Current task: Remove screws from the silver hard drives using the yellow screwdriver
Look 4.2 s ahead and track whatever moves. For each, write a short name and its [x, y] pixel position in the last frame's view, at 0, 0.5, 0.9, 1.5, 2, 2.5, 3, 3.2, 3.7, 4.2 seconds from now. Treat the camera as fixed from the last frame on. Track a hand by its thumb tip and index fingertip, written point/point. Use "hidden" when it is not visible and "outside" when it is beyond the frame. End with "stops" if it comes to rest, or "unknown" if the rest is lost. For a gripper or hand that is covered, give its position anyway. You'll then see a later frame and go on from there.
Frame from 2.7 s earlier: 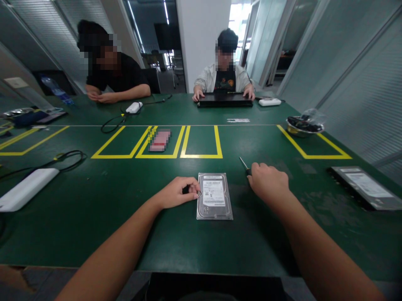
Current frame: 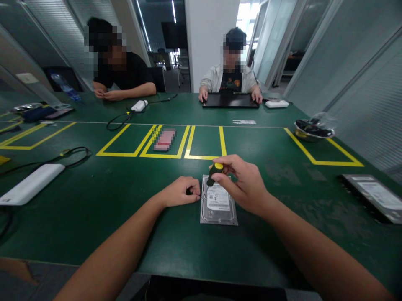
yellow and black screwdriver: [212, 177] [210, 178] [209, 178] [208, 181] stops
right hand: [215, 176]/[214, 164] [212, 177]/[211, 166] [212, 177]/[211, 166] [209, 185]/[208, 171] [208, 187]/[206, 173] [208, 189]/[207, 176] [209, 188]/[211, 180] [210, 186]/[212, 180] [213, 189]/[214, 185] [217, 185]/[204, 175]

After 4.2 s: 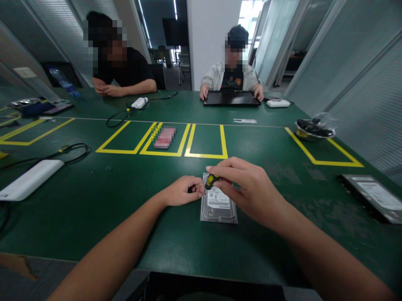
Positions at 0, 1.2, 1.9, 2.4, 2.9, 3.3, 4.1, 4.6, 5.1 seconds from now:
right hand: [219, 182]/[206, 172] [213, 170]/[199, 168] [206, 171]/[201, 171] [205, 173]/[199, 171] [209, 173]/[197, 169] [209, 171]/[197, 169] [209, 174]/[197, 175] [211, 177]/[197, 174] [212, 177]/[197, 174]

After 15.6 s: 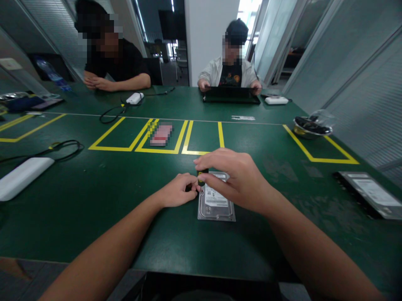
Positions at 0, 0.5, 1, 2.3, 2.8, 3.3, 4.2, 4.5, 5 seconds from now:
yellow and black screwdriver: [202, 179] [203, 180] [201, 177] [206, 173] [208, 172] [225, 160] [246, 158] [250, 167] [243, 171]
right hand: [205, 175]/[198, 172] [203, 174]/[201, 174] [210, 171]/[196, 170] [198, 178]/[200, 168] [202, 180]/[198, 163] [212, 161]/[223, 153] [240, 162]/[245, 155] [251, 173]/[251, 168] [243, 183]/[243, 174]

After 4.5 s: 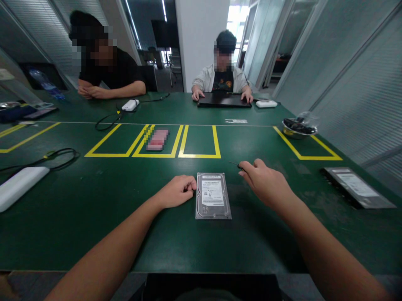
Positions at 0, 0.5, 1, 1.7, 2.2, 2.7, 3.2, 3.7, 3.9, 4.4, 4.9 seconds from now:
yellow and black screwdriver: [241, 166] [236, 171] [232, 172] [228, 175] stops
right hand: [242, 172]/[242, 167] [236, 182]/[236, 174] [234, 184]/[233, 177] [238, 186]/[235, 177] [307, 180]/[307, 182] [323, 182]/[320, 175] [327, 178]/[324, 178] [327, 177]/[326, 178] stops

